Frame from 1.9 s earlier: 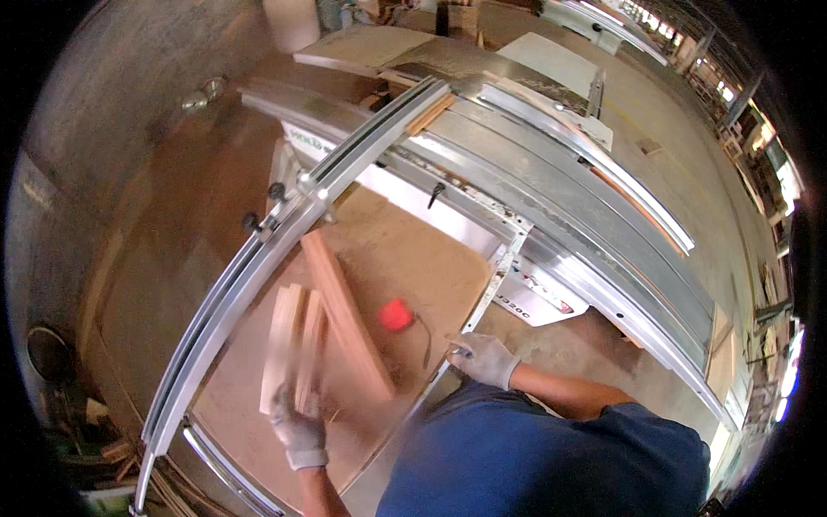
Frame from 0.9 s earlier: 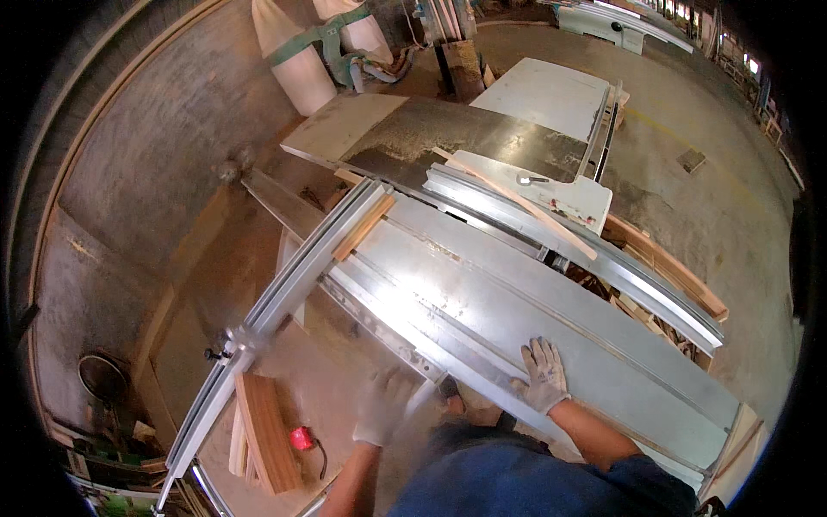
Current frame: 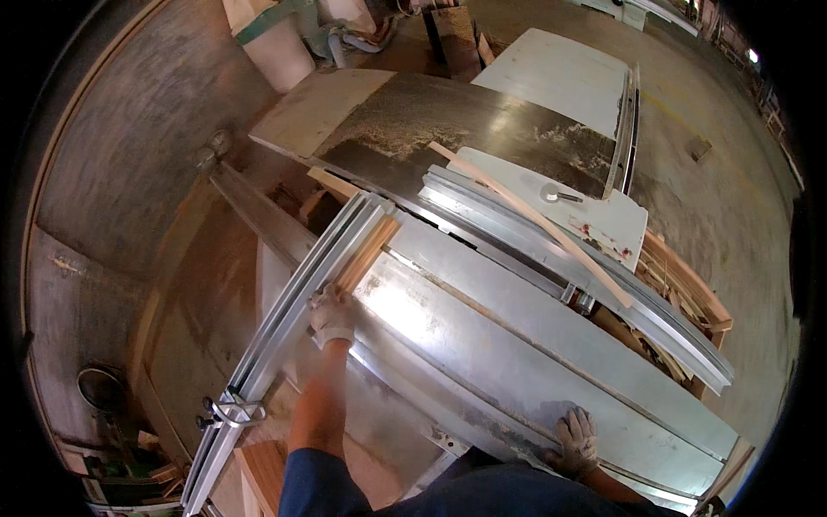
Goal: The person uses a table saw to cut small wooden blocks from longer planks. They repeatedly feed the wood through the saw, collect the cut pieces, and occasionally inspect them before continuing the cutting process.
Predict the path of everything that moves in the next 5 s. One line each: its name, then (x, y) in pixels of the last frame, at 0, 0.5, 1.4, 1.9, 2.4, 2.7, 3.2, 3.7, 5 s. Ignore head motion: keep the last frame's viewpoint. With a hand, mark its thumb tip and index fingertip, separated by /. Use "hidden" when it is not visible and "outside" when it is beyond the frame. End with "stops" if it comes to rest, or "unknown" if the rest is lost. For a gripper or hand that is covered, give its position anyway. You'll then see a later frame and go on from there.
short wooden plank: (366, 256) (387, 250) (401, 229) (403, 225) (403, 226) (398, 236) (396, 238) (402, 239) (404, 241)
left hand: (344, 293)/(333, 287) (366, 290)/(359, 284) (389, 253)/(357, 222) (388, 247)/(358, 224) (392, 257)/(359, 232) (370, 290)/(354, 278) (363, 287)/(353, 282) (374, 293)/(360, 285) (377, 289)/(360, 285)
right hand: (545, 452)/(561, 424) (554, 464)/(573, 435) (562, 460)/(571, 441) (556, 461)/(571, 434) (563, 453)/(567, 434) (563, 452)/(567, 433) (564, 452)/(568, 435) stops

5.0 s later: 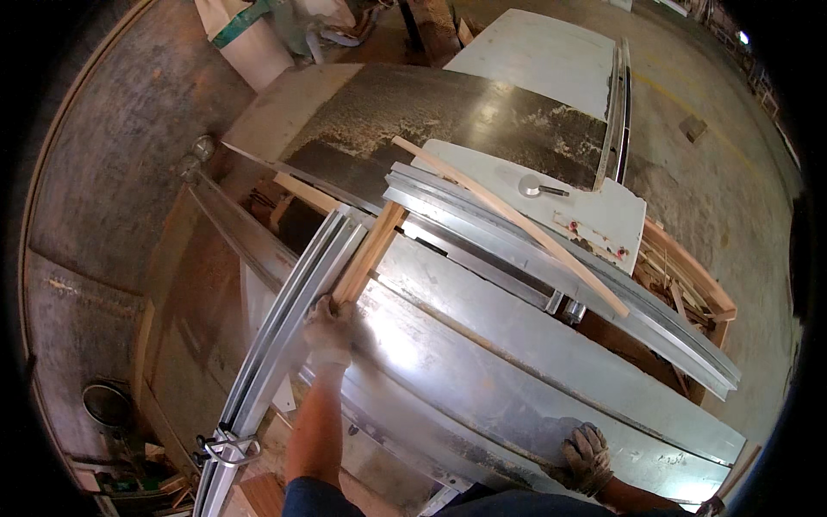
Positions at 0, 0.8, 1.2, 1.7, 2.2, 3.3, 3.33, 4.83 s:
short wooden plank: (368, 253) (373, 244) (374, 243) (376, 241) (376, 237) (363, 236) (363, 235) (369, 232)
metal sliding saw table with crosscut fence: (510, 364) (510, 364) (510, 364) (510, 364) (498, 362) (460, 339) (459, 339) (453, 330)
left hand: (347, 304)/(330, 301) (361, 279)/(332, 257) (363, 266)/(325, 240) (367, 265)/(324, 238) (368, 259)/(328, 234) (361, 255)/(326, 233) stops
right hand: (556, 468)/(564, 448) (555, 468)/(568, 449) (564, 465)/(565, 450) (558, 466)/(564, 446) (552, 416)/(558, 390) (400, 204)/(384, 192) stops

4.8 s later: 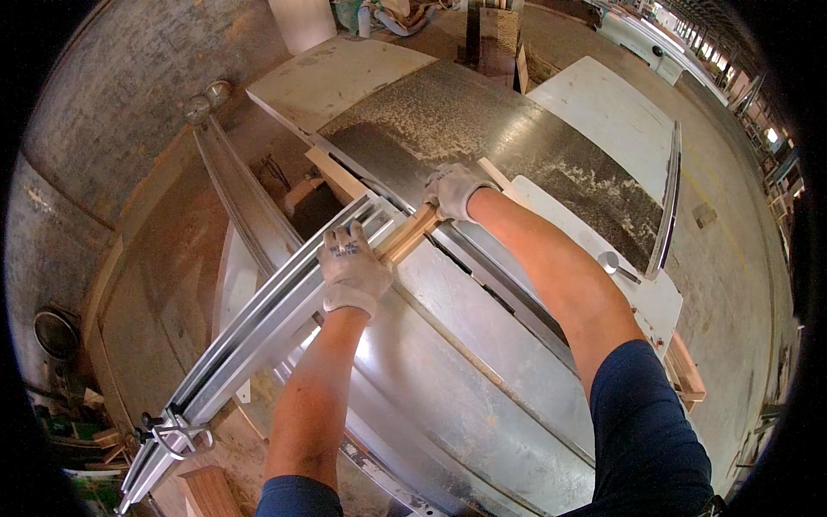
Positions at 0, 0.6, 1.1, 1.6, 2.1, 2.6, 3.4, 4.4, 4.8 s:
short wooden plank: (402, 240) (397, 239) (397, 239) (388, 251) (401, 264) (387, 282) (416, 256) stops
metal sliding saw table with crosscut fence: (476, 381) (473, 377) (484, 379) (491, 391) (505, 415) (517, 413) (517, 416) (500, 416) (490, 409)
small wooden block: hidden (427, 210) (450, 196) (432, 419) (426, 436) (424, 434) (427, 437) (436, 380) (436, 380)
left hand: (390, 264)/(353, 225) (385, 260)/(350, 223) (389, 254)/(356, 216) (386, 265)/(348, 229) (396, 275)/(357, 234) (357, 325)/(343, 313) (399, 277)/(361, 232) stops
right hand: (442, 213)/(426, 203) (438, 212)/(423, 199) (465, 197)/(458, 185) (444, 440)/(448, 417) (445, 463)/(453, 444) (446, 466)/(457, 445) (447, 465)/(458, 446) (478, 377)/(479, 350) (473, 262)/(473, 238)

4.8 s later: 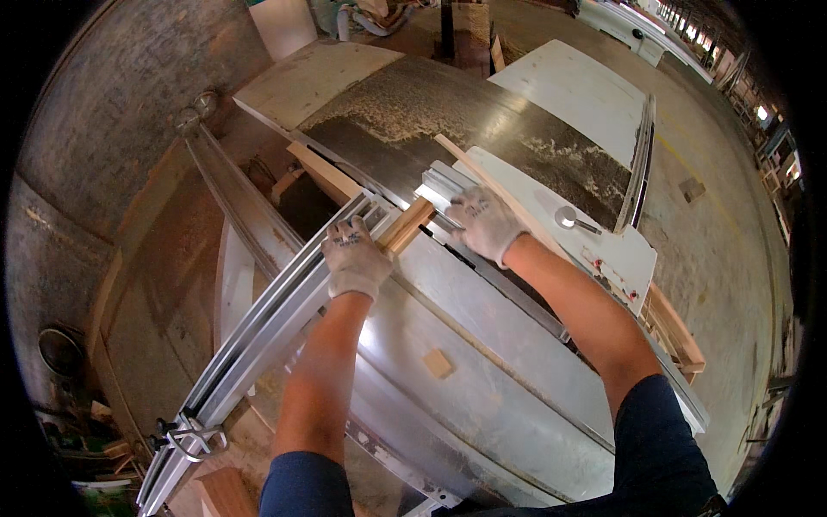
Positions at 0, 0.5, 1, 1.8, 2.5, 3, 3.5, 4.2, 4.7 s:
short wooden plank: (401, 231) (403, 226) (399, 224) (396, 220) (391, 218) (384, 219) (389, 217) (395, 233) (404, 246)
metal sliding saw table with crosscut fence: (483, 371) (477, 361) (473, 354) (468, 346) (463, 340) (459, 334) (471, 337) (484, 374) (505, 387)
small wooden block: (438, 363) (438, 363) (438, 363) (438, 363) (438, 363) (438, 363) (438, 363) (440, 361) (490, 424)
small wooden block: hidden hidden hidden hidden hidden (413, 197) (439, 273) (441, 345) (483, 415)
left hand: (391, 253)/(353, 222) (391, 248)/(354, 216) (387, 248)/(353, 215) (385, 243)/(349, 213) (380, 237)/(345, 207) (376, 232)/(342, 208) (378, 231)/(352, 201) (376, 246)/(357, 211) (395, 256)/(368, 222)
right hand: (453, 235)/(451, 215) (434, 197)/(423, 192) (433, 201)/(419, 190) (428, 201)/(416, 188) (422, 195)/(417, 188) (418, 190)/(409, 182) (444, 279)/(443, 253) (430, 366)/(442, 343) (490, 432)/(498, 418)

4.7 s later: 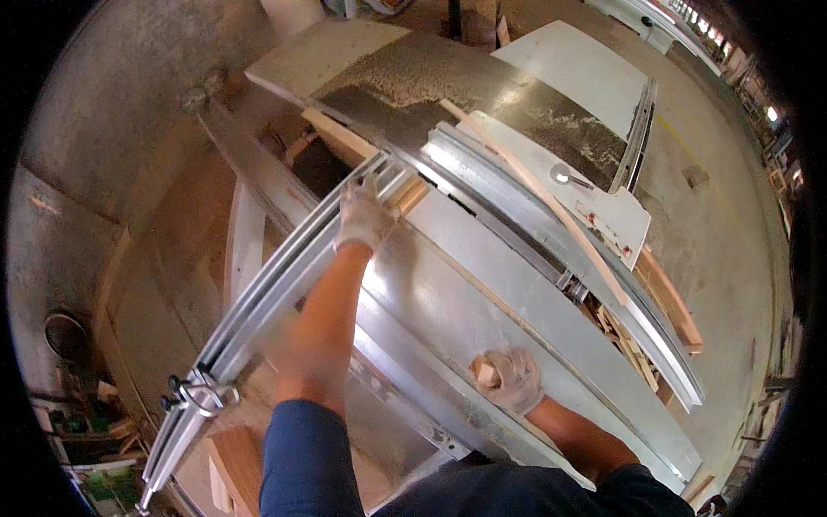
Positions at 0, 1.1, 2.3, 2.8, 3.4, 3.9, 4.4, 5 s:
short wooden plank: (404, 198) (413, 184) (410, 180) (407, 176) (405, 175) (402, 170) (396, 168) (391, 167)
metal sliding saw table with crosscut fence: (498, 330) (508, 328) (486, 317) (471, 308) (465, 302) (460, 295) (455, 291) (449, 286)
small wooden block: (486, 376) (475, 379) (455, 354) stops
small wooden block: (479, 366) (469, 368) (454, 347) stops
left hand: (396, 207)/(372, 177) (397, 203)/(376, 173) (401, 195)/(368, 169) (400, 195)/(365, 170) (397, 194)/(363, 167) (392, 187)/(359, 163) (385, 187)/(355, 163) (384, 181)/(349, 160)
right hand: (484, 375)/(490, 358) (476, 377)/(484, 356) (470, 250)/(476, 220) (439, 157)/(429, 145) (424, 152)/(422, 151) (425, 156)/(416, 150) (421, 156)/(410, 146) (418, 151)/(406, 145)

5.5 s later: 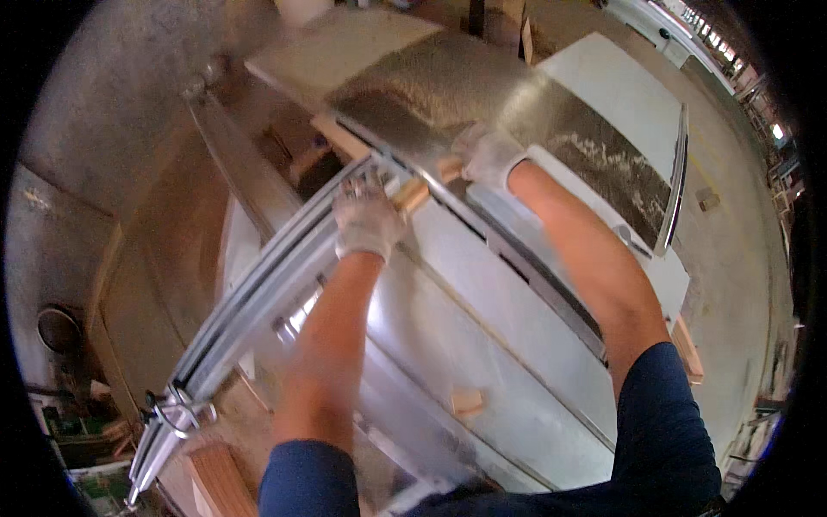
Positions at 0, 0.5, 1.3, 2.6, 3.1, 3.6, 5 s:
short wooden plank: (408, 196) (410, 222) (423, 247) (447, 214) (448, 215) (445, 214) (439, 206)
metal sliding saw table with crosscut fence: (485, 355) (491, 372) (522, 394) (539, 391) (539, 391) (522, 386) (505, 370)
small wooden block: (450, 168) (484, 367) (491, 432) hidden hidden (493, 440) (492, 414)
left hand: (397, 210)/(370, 172) (404, 234)/(370, 193) (416, 281)/(393, 248) (438, 234)/(388, 192) (439, 239)/(392, 191) (433, 237)/(393, 192) (433, 228)/(388, 193)
right hand: (465, 168)/(456, 147) (497, 384)/(500, 358) (497, 441)/(497, 424) (490, 445)/(490, 424) (491, 445)/(487, 424) (494, 455)/(487, 409) (463, 183)/(455, 179)

